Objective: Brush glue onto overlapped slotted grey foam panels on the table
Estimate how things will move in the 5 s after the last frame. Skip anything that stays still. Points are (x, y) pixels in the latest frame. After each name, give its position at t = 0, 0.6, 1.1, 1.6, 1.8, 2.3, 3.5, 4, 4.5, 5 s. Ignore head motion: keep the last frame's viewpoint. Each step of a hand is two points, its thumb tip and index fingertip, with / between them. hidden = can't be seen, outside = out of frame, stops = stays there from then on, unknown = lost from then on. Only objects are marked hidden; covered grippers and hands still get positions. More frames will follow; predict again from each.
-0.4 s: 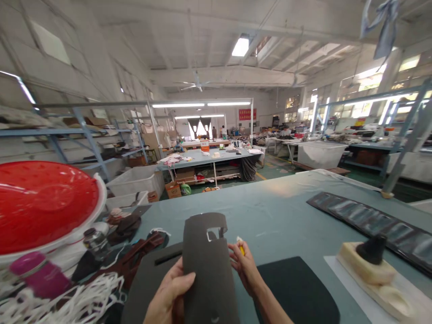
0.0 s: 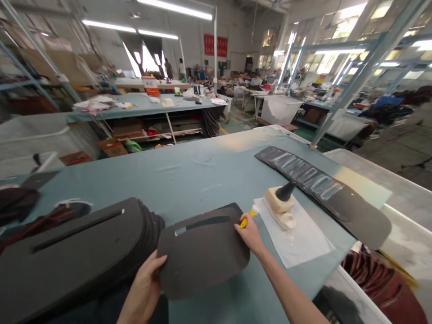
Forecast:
yellow-handled glue brush: (248, 218) (248, 205) (245, 203) (247, 204) (247, 203) (247, 204) (247, 203) (246, 202) (232, 215) (215, 247)
slotted grey foam panel: (204, 250) (218, 231) (217, 233) (217, 233) (217, 232) (217, 233) (217, 234) (217, 232) (215, 223) (215, 223)
brown leather piece with dark green backing: outside outside outside outside outside outside outside outside outside (199, 305)
left hand: (167, 257)/(168, 247) (193, 238)/(184, 237) (190, 242)/(187, 236) (188, 240)/(185, 233) (189, 239)/(187, 233) (189, 241)/(186, 234) (189, 240)/(187, 234) (189, 239)/(186, 233) outside (179, 289)/(165, 287)
right hand: (237, 224)/(240, 221) (244, 212)/(243, 212) (240, 211)/(240, 210) (240, 210)/(241, 210) (241, 210)/(241, 210) (240, 211)/(241, 211) (241, 211)/(241, 210) (240, 210)/(240, 209) (221, 231)/(227, 230) (218, 272)/(210, 271)

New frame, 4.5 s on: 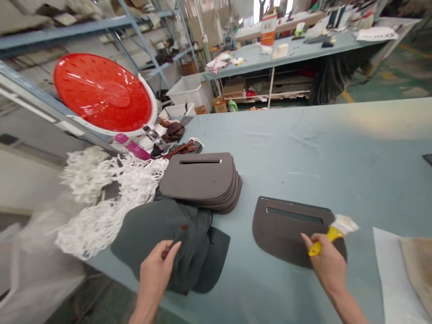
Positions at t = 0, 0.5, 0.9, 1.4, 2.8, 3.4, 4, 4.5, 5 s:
yellow-handled glue brush: (333, 234) (290, 249) (321, 253) (372, 259) (160, 151) (227, 157) (142, 195) (182, 169) (189, 159)
brown leather piece with dark green backing: (157, 232) (255, 265) (270, 263) (298, 256) (228, 243) stops
left hand: (181, 244)/(177, 244) (243, 251)/(233, 238) (239, 244)/(228, 234) (262, 237)/(255, 223) (177, 200)/(179, 189) (179, 196)/(183, 188) (146, 175)/(157, 171) (171, 185)/(174, 177) (173, 187)/(176, 178)
right hand: (305, 238)/(313, 243) (284, 275)/(277, 267) (306, 261)/(304, 262) (350, 265)/(344, 259) (155, 154)/(159, 155) (228, 155)/(231, 159) (142, 197)/(143, 196) (178, 170)/(182, 170) (186, 159)/(188, 158)

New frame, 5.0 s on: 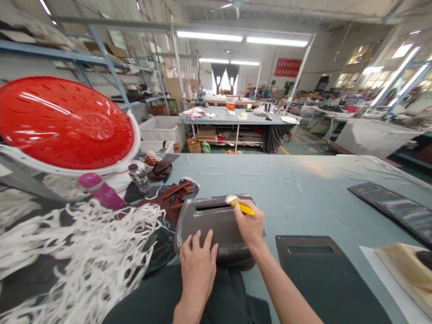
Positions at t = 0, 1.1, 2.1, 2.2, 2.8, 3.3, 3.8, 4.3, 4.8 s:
yellow-handled glue brush: (240, 206) (279, 217) (270, 225) (271, 224) (359, 259) (406, 278) (387, 275) (381, 274) (381, 274)
slotted grey foam panel: (217, 224) (217, 227) (226, 223) (224, 227) (311, 283) (345, 299) (340, 306) (339, 300) (336, 303)
left hand: (212, 245)/(212, 232) (254, 207)/(249, 211) (237, 209)/(239, 205) (226, 216)/(229, 201) (321, 256)/(328, 261) (321, 282)/(316, 281) (317, 295)/(300, 291) (314, 292)/(303, 281) (308, 294)/(298, 283)
right hand: (239, 206)/(236, 205) (269, 219)/(264, 215) (264, 229)/(257, 225) (262, 229)/(258, 226) (349, 258)/(343, 255) (388, 278)/(390, 280) (376, 279)/(373, 280) (367, 277)/(369, 279) (370, 278)/(370, 278)

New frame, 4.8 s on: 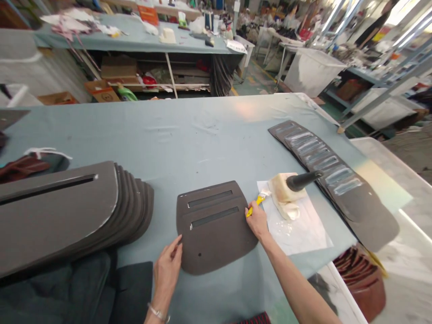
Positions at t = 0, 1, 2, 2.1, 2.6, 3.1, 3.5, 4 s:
yellow-handled glue brush: (257, 202) (255, 191) (246, 189) (253, 191) (279, 271) (252, 253) (251, 243) (251, 243)
left hand: (181, 246)/(181, 236) (180, 228)/(177, 220) (186, 225)/(182, 228) (184, 229)/(180, 232) outside (205, 315)/(206, 286) (201, 294)/(194, 271) (190, 295)/(187, 273)
right hand: (248, 209)/(249, 208) (244, 203)/(246, 199) (241, 204)/(241, 198) (245, 205)/(247, 199) (275, 287)/(267, 289) (246, 272)/(242, 271) (237, 253)/(238, 254) (237, 253)/(238, 254)

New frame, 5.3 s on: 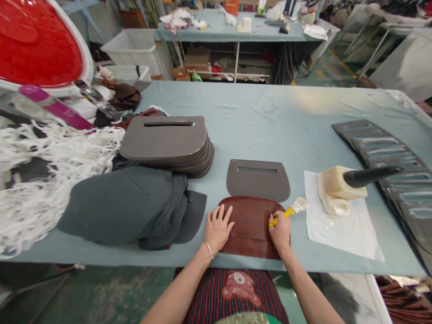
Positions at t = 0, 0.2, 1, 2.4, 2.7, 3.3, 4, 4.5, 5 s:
yellow-handled glue brush: (288, 212) (288, 213) (304, 237) (293, 247) (294, 249) (326, 189) (301, 187) (259, 198) (258, 202)
left hand: (232, 222)/(233, 207) (231, 221)/(233, 208) (220, 220)/(217, 218) (222, 250)/(230, 238) (223, 240)/(232, 232) (240, 180)/(233, 174) (234, 189)/(231, 184) (236, 191)/(232, 186) (237, 182)/(235, 186)
right hand: (273, 216)/(273, 217) (272, 216)/(273, 218) (284, 237)/(287, 236) (272, 258)/(279, 253) (278, 263)/(281, 256) (309, 188)/(315, 185) (286, 190)/(286, 187) (245, 213)/(249, 204) (248, 215)/(249, 207)

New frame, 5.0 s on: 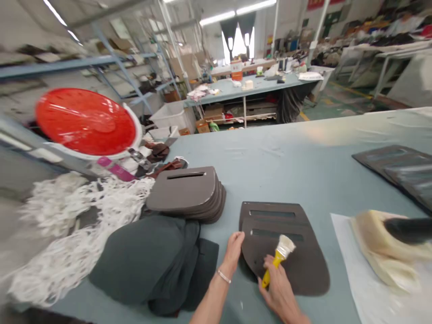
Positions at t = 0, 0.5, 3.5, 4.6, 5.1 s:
yellow-handled glue brush: (277, 260) (292, 264) (266, 263) (173, 165) (207, 192)
slotted grey foam panel: (287, 255) (292, 245) (167, 168) stops
brown leather piece with dark green backing: hidden (253, 271) (236, 241) stops
left hand: (249, 234)/(248, 239) (245, 255)/(247, 250) (147, 212)/(153, 206) (165, 211)/(169, 201) (165, 211)/(170, 201)
right hand: (266, 279)/(265, 268) (272, 269)/(273, 265) (256, 253)/(270, 253) (170, 163)/(176, 166) (206, 185)/(209, 191)

